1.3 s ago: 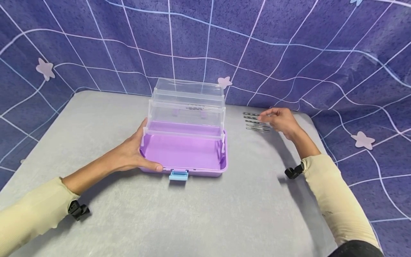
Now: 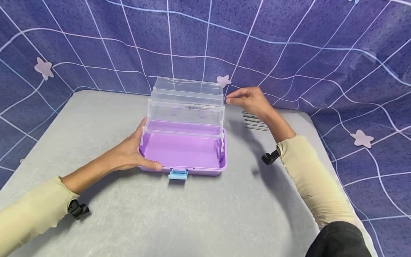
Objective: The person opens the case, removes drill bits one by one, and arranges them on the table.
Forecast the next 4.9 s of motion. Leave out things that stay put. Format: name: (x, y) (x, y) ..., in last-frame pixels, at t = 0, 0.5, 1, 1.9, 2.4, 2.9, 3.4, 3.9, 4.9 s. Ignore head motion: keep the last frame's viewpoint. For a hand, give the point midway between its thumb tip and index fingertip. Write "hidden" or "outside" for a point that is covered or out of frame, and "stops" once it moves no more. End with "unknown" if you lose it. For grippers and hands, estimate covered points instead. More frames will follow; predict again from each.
thin silver drill bit: (199, 104) (199, 104) (201, 104) (201, 101) (208, 95) (221, 97) (235, 102) (244, 107) (256, 124)
right hand: (223, 100) (213, 100) (209, 103) (210, 103) (216, 99) (230, 101) (243, 105) (252, 111) (262, 126)

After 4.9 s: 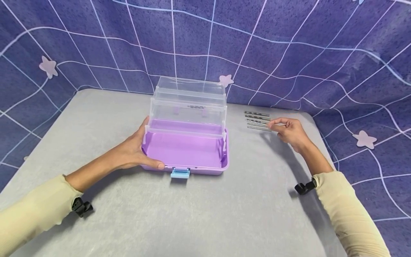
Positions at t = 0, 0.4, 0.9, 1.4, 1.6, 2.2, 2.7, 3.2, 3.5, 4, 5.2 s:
right hand: (264, 126) (264, 132) (265, 133) (265, 133) (264, 134) (264, 133) (263, 130) (258, 122) (254, 117) (249, 109) (215, 98)

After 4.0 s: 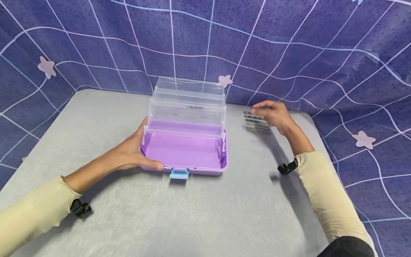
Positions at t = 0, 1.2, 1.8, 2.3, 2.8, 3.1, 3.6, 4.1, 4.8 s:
right hand: (248, 110) (214, 99) (207, 104) (207, 104) (207, 104) (207, 104) (207, 104) (207, 104) (211, 103)

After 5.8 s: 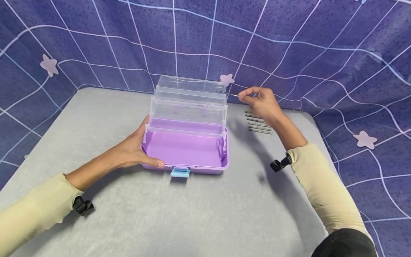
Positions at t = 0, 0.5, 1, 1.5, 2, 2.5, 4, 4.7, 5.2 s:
dark twist drill bit: (229, 94) (242, 102) (255, 112) (259, 125) (259, 134) (259, 135) (257, 133) stops
right hand: (235, 97) (249, 105) (261, 116) (265, 126) (265, 134) (264, 136) (264, 135) (262, 129) (242, 110)

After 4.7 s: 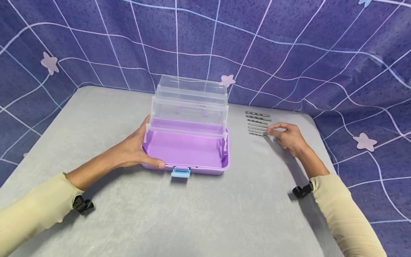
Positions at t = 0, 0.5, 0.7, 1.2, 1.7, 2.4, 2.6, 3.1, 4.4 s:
short dark twist drill bit: (202, 106) (202, 106) (202, 106) (202, 106) (202, 106) (204, 101) (206, 101) (206, 102) (241, 100)
right hand: (263, 130) (243, 110) (233, 103) (215, 100) (209, 101) (210, 103) (211, 103) (213, 102) (246, 104)

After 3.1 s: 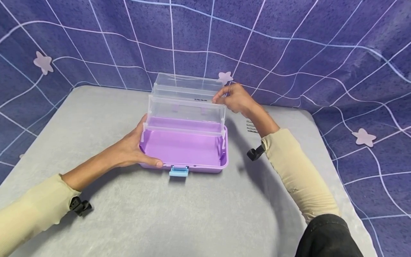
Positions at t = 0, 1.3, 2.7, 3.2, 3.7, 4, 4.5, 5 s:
short dark twist drill bit: (204, 101) (239, 97) (256, 133) stops
right hand: (210, 101) (244, 101) (261, 136) stops

